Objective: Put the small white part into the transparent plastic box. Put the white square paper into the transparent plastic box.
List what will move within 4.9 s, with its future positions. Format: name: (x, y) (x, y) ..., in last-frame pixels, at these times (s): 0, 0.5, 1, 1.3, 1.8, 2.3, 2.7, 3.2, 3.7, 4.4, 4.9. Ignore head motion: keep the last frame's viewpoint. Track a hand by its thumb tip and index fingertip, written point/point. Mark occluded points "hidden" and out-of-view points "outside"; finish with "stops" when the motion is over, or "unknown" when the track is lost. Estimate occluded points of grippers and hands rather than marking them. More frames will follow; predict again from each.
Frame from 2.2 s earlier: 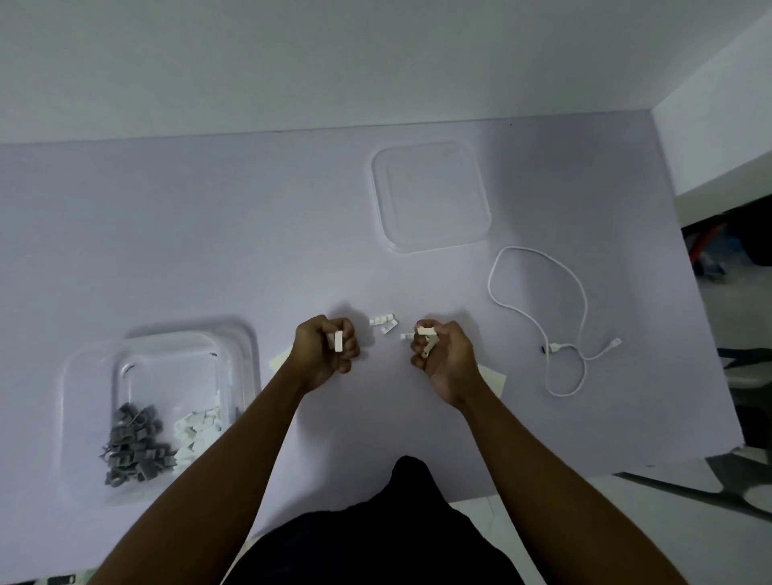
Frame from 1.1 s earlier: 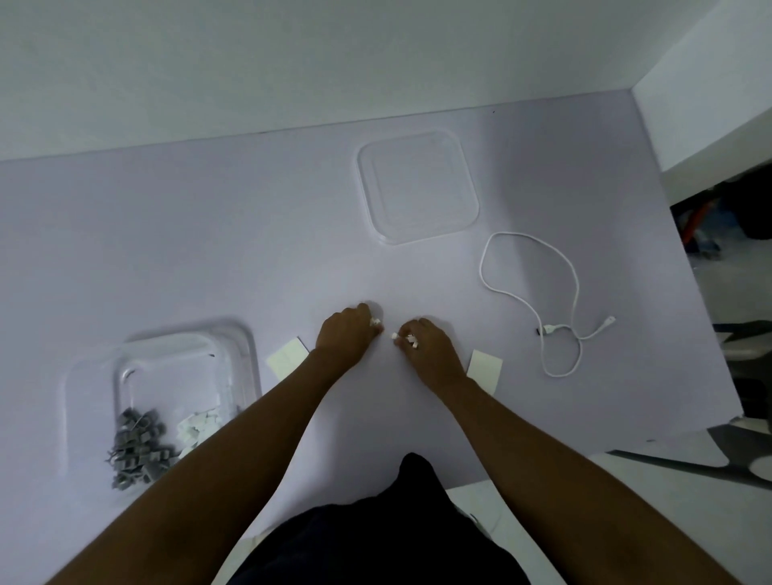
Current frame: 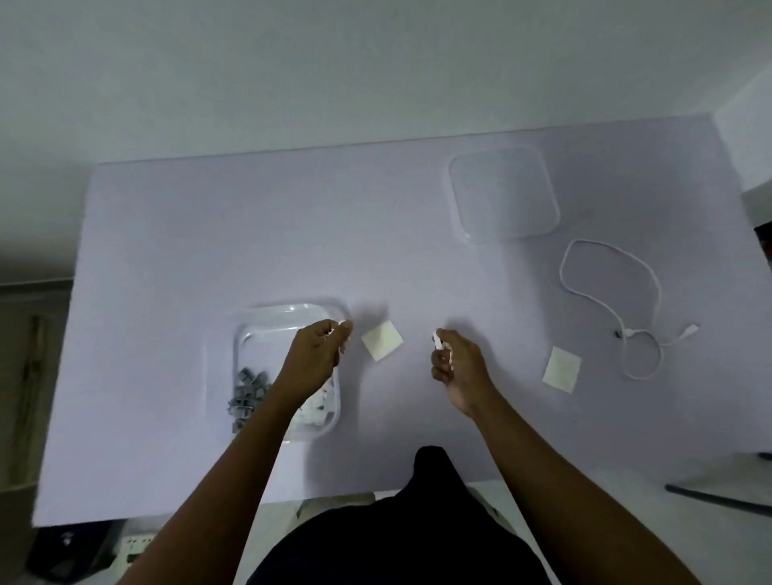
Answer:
bunch of small white parts: (337, 328) (297, 336) (261, 342) (248, 344) stops
bunch of small white parts: (440, 344) (380, 346) (338, 350) (312, 347) (437, 318) stops
white square paper: (382, 340) (382, 340) (382, 340) (382, 340) (382, 340) (390, 334) (391, 334) (390, 340) (288, 350) (462, 320) (462, 320)
white square paper: (562, 369) (562, 369) (562, 369) (562, 369) (562, 369) (562, 369) (555, 363) (474, 356) (326, 321) (486, 313) (486, 313)
transparent plastic box: (275, 373) (275, 373) (275, 373) (275, 373) (275, 373) (275, 373) (275, 373) (275, 373) (275, 373) (264, 374) (327, 360)
left hand: (348, 323)/(342, 351) (248, 339)/(247, 336) (252, 342)/(253, 322) (200, 334)/(207, 325) (197, 328)/(205, 328) (387, 344)/(383, 320) (388, 354)/(384, 322) (384, 338)/(381, 343) (251, 346)/(257, 344) (211, 338)/(192, 326) (268, 347)/(277, 354)
right hand: (433, 337)/(438, 347) (324, 324)/(321, 344) (287, 326)/(276, 341) (270, 320)/(258, 337) (262, 317)/(255, 325) (472, 352)/(476, 348) (538, 372)/(576, 358) (483, 350)/(477, 345) (308, 329)/(306, 326) (313, 338)/(323, 312) (387, 353)/(392, 340)

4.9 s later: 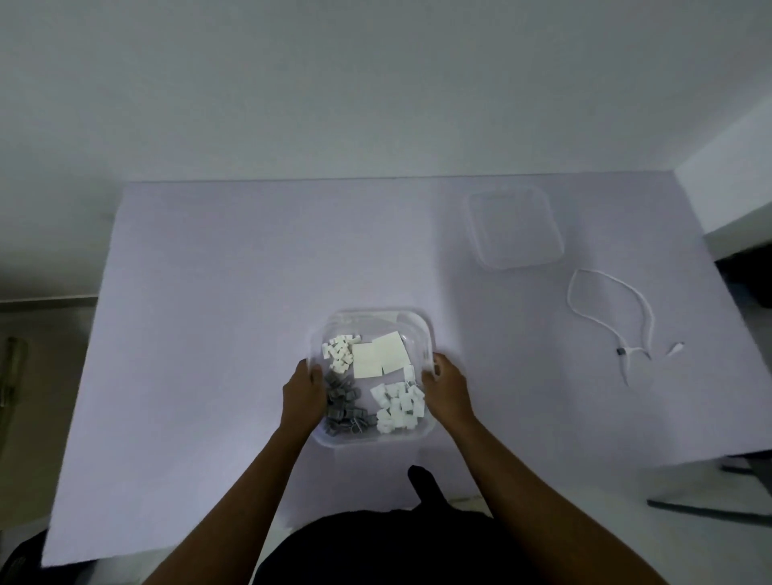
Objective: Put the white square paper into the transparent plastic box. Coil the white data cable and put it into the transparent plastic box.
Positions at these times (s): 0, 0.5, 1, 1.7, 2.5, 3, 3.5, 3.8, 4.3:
transparent plastic box: (373, 376) (500, 359) (514, 358) (536, 358) stops
white data cable: (620, 322) (620, 322) (627, 318) (681, 325) (747, 262) (742, 231) (717, 268) (732, 239) (701, 249)
left hand: (319, 363)/(323, 372) (458, 344)/(457, 352) (484, 343)/(465, 342) (640, 335)/(653, 306) (729, 286)/(704, 317) outside outside (743, 263)/(724, 295) (690, 262)/(679, 294)
right hand: (430, 369)/(430, 358) (556, 354)/(550, 349) (641, 355)/(630, 353) (673, 326)/(670, 346) outside outside outside/(757, 263) outside outside

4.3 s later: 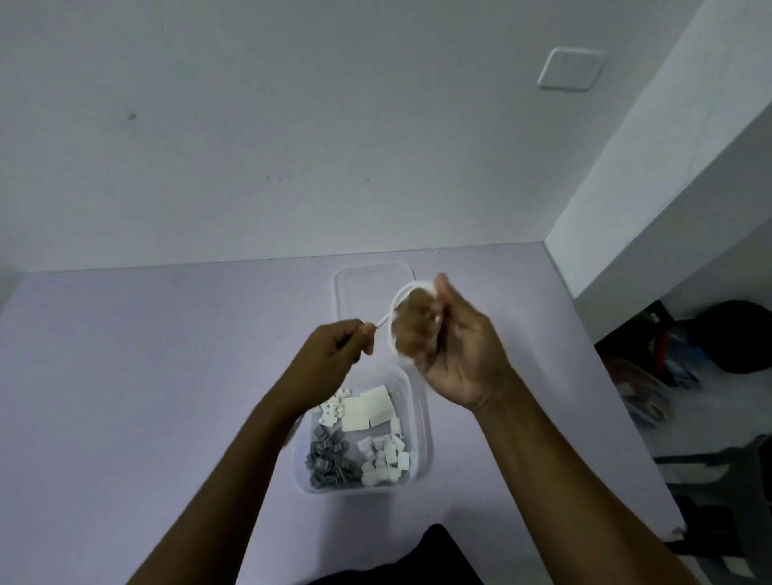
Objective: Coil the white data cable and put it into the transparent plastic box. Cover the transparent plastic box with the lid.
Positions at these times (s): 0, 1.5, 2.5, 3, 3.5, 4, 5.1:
white data cable: (410, 314) (410, 359) (396, 367) (360, 413) (356, 428) stops
transparent plastic lid: (373, 296) (373, 296) (373, 296) (373, 296) (373, 296) (373, 296) (363, 358)
left hand: (371, 325)/(370, 357) (391, 335)/(395, 362) (381, 362)/(402, 361) (347, 406)/(350, 409) (351, 407)/(340, 410) (338, 308)/(326, 315) (315, 367)/(311, 376)
right hand: (428, 276)/(428, 310) (426, 340)/(423, 362) (408, 350)/(400, 368) (366, 406)/(389, 416) (358, 412)/(373, 417) (401, 298)/(408, 296) (407, 360)/(408, 360)

